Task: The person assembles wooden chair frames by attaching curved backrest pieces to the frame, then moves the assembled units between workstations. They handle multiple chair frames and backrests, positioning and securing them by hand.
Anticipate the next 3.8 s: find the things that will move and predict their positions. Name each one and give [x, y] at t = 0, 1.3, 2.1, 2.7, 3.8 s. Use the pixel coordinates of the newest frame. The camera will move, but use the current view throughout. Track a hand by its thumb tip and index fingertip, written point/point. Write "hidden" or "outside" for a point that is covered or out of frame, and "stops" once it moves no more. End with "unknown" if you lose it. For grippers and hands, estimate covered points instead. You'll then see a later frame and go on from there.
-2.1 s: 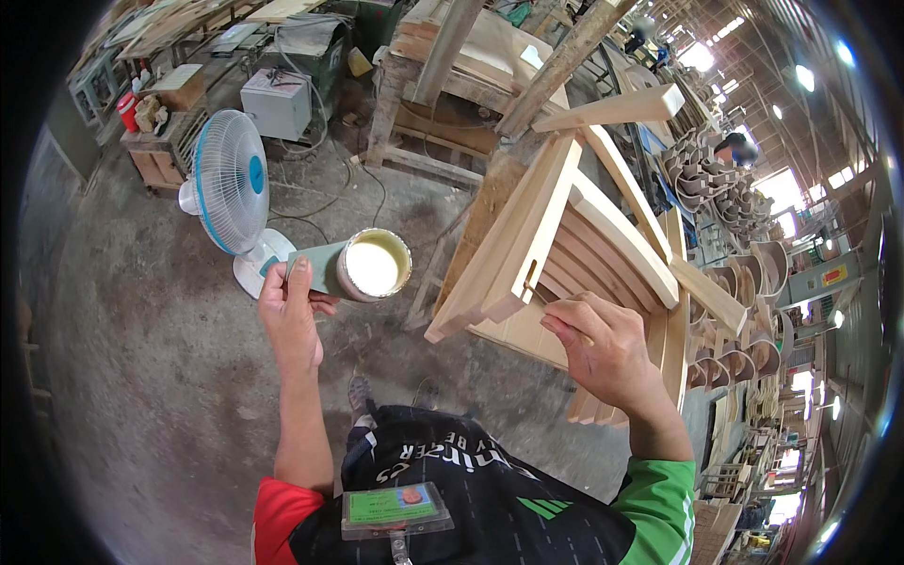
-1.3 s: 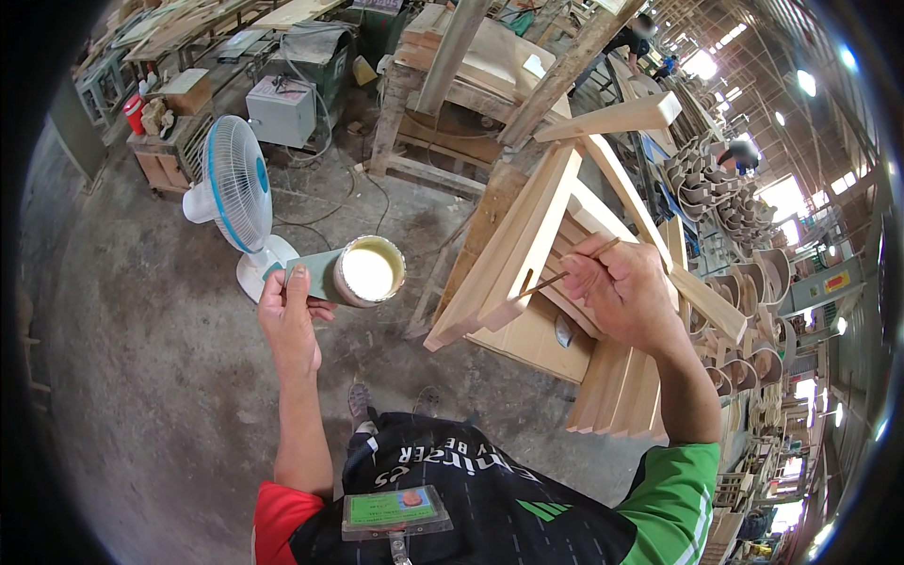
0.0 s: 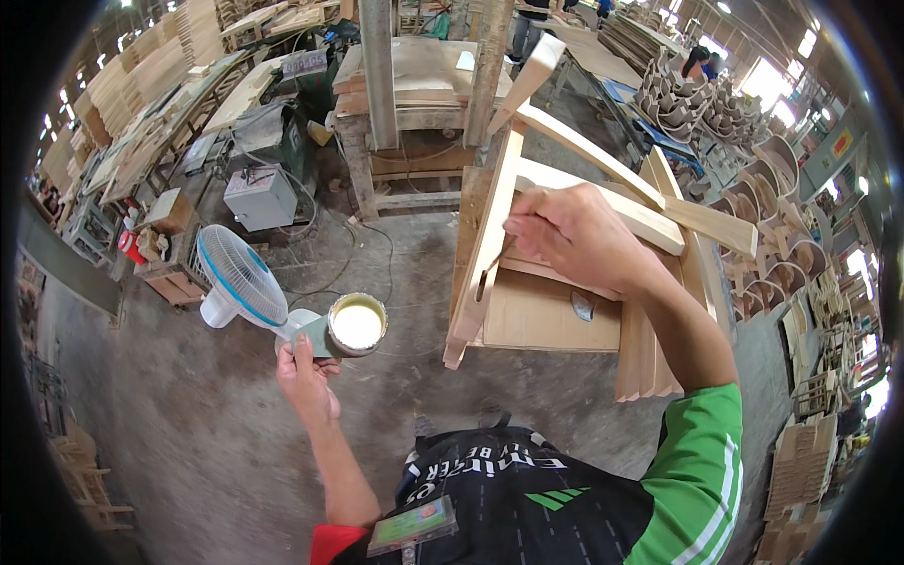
glue cup with green handle: [350, 326] [499, 398] [527, 311] [527, 305] hidden
thin glue applicator stick: [500, 257] [603, 342] [555, 318] [560, 315] hidden
left hand: [298, 336]/[307, 344] [454, 383]/[455, 386] [502, 294]/[499, 299] [497, 331]/[493, 332] [680, 438]/[671, 436]
right hand: [518, 227]/[523, 231] [621, 349]/[614, 352] [579, 315]/[570, 320] [577, 313]/[564, 325] [684, 481]/[677, 482]

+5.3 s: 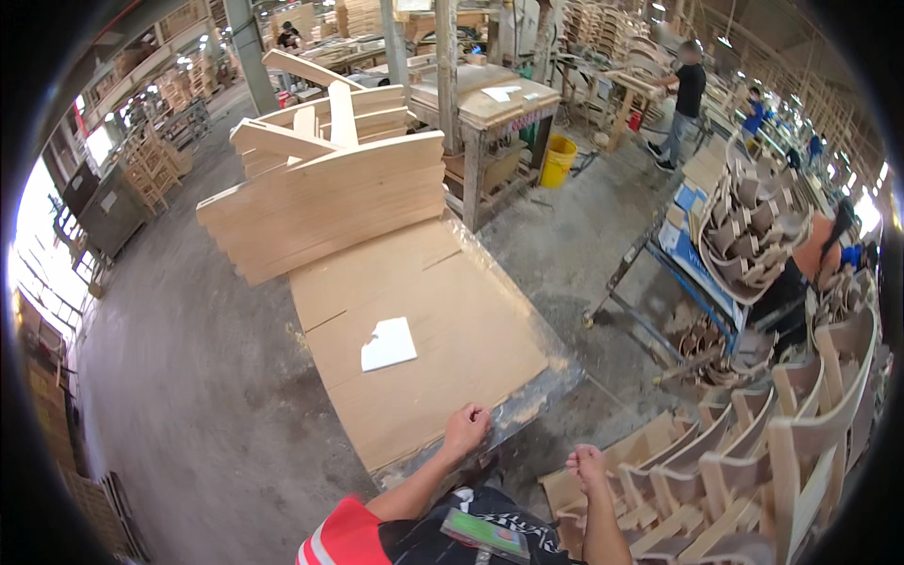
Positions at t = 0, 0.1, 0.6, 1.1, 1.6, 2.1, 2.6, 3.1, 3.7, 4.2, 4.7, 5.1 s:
light wooden H-shaped chair frame: [342, 116] [342, 116] [342, 116] [342, 116] [342, 116] [342, 116] [346, 116] [333, 125] [353, 70] [445, 45] [544, 93] [535, 80]
left hand: [484, 411]/[485, 416] [486, 395]/[487, 398] [441, 384]/[443, 386] [526, 318]/[525, 324] [540, 254]/[538, 258] [463, 179]/[435, 195] [431, 184]/[413, 207] [401, 188]/[399, 202] [414, 151]/[412, 161] [464, 124]/[453, 142] [527, 151]/[515, 155] [518, 126]/[518, 134]
right hand: [580, 445]/[577, 449] [575, 427]/[572, 432] [580, 380]/[579, 386] [605, 328]/[605, 333] [622, 298]/[621, 303] [547, 211]/[547, 218] [461, 140]/[461, 146] [392, 129]/[382, 126] [412, 89]/[407, 86] [491, 63]/[489, 61] [575, 135]/[577, 139] [577, 119]/[579, 120]

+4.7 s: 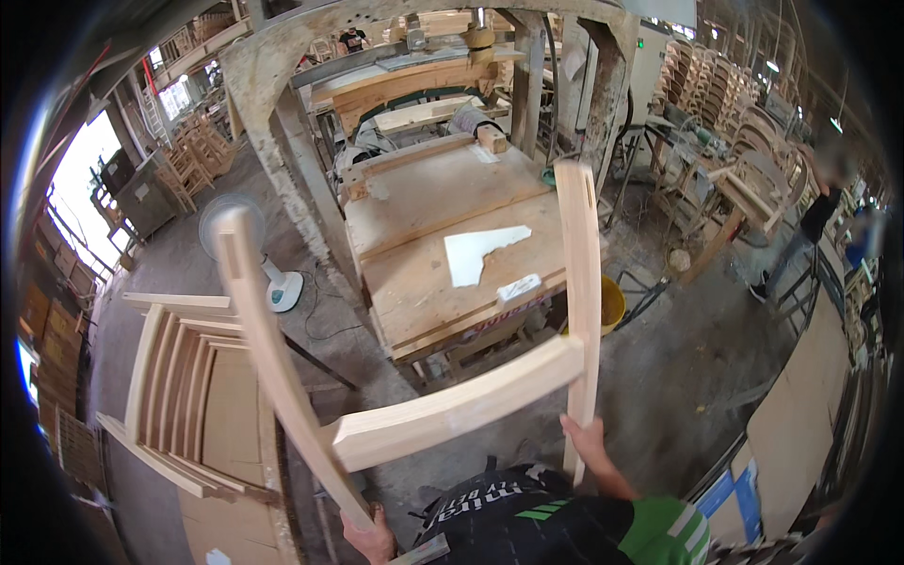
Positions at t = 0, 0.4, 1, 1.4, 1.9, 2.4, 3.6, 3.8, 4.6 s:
light wooden H-shaped chair frame: [459, 404] [507, 291] [494, 286] [516, 270] [499, 278] stops
left hand: [376, 503]/[356, 499] [441, 388]/[437, 402] [456, 378]/[442, 388] [446, 301]/[413, 291] [661, 301]/[654, 298] [670, 355]/[666, 347] [683, 360]/[683, 356] [724, 350]/[725, 338] [742, 304]/[759, 295]
right hand: [561, 417]/[564, 419] [609, 338]/[615, 337] [592, 318]/[599, 316] [615, 354]/[631, 337] [754, 473]/[757, 475] unknown

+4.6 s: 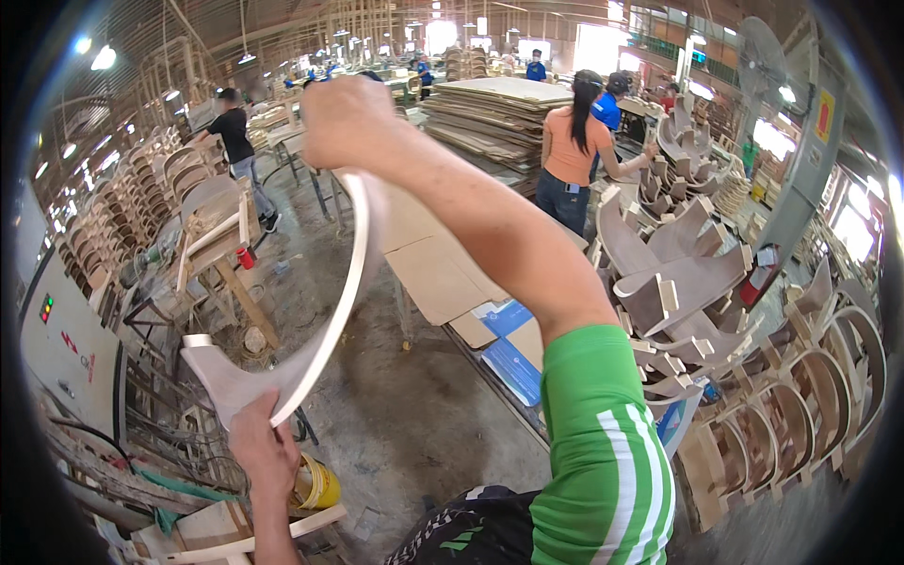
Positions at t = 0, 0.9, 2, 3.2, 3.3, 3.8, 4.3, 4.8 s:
curved dark wood backrest: [318, 339] [277, 474] hidden hidden hidden outside hidden outside
left hand: [280, 425]/[268, 397] [243, 530]/[215, 512] unknown
right hand: [324, 142]/[329, 129] [299, 353]/[296, 346] [146, 550]/[129, 544] [150, 543]/[135, 533] [152, 544]/[136, 533] [154, 546]/[143, 529] [156, 548]/[145, 540] [161, 549]/[147, 542]

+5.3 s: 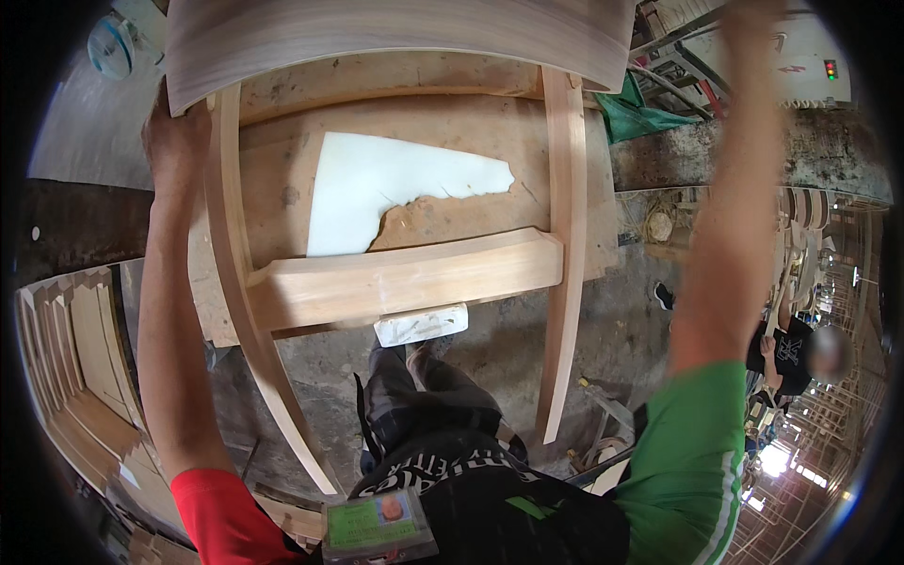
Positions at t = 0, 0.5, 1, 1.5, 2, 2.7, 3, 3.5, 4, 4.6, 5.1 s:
light wooden H-shaped chair frame: [407, 280] [407, 280] [407, 223] [401, 99] [393, 36] [394, 35] [393, 36] [392, 36] [393, 32] [404, 36] [396, 40]
curved dark wood backrest: [403, 25] outside outside outside outside outside outside outside outside outside outside
left hand: [195, 85]/[183, 69] [201, 191]/[169, 164] [294, 418]/[306, 414] [253, 327]/[272, 326] [239, 239]/[259, 244] stops
right hand: outside [584, 85]/[626, 53] [551, 365]/[553, 355] [574, 265]/[573, 253] [566, 203]/[575, 187] [569, 204]/[581, 186] [571, 204]/[580, 190] [573, 205]/[582, 192] [575, 206]/[586, 193] [573, 210]/[588, 196] [569, 208]/[547, 215]

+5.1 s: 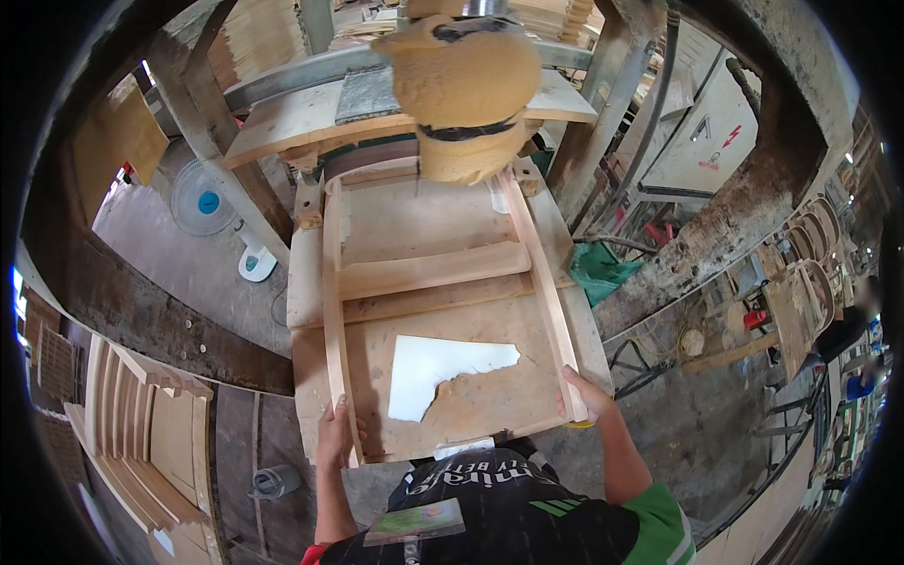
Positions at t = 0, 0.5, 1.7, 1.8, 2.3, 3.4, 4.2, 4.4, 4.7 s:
light wooden H-shaped chair frame: [434, 270] [436, 269] [436, 268] [436, 269] [435, 270] [432, 270] [436, 296] [438, 303] [442, 314]
curved dark wood backrest: [388, 157] [490, 155] [396, 152] [393, 153] [481, 151] [414, 158] [422, 162] stops
left hand: [342, 396]/[353, 401] [333, 400]/[357, 407] [339, 398]/[360, 415] [339, 398]/[360, 414] [336, 398]/[358, 414] [337, 397]/[360, 414] [323, 430]/[349, 442] [321, 442]/[349, 455] [324, 464]/[351, 474]
right hand: [565, 366]/[555, 374] [571, 366]/[552, 376] [569, 364]/[557, 380] [569, 364]/[557, 380] [569, 365]/[559, 383] [570, 362]/[557, 381] [580, 398]/[564, 412] [587, 407]/[571, 421] [593, 422]/[579, 436]

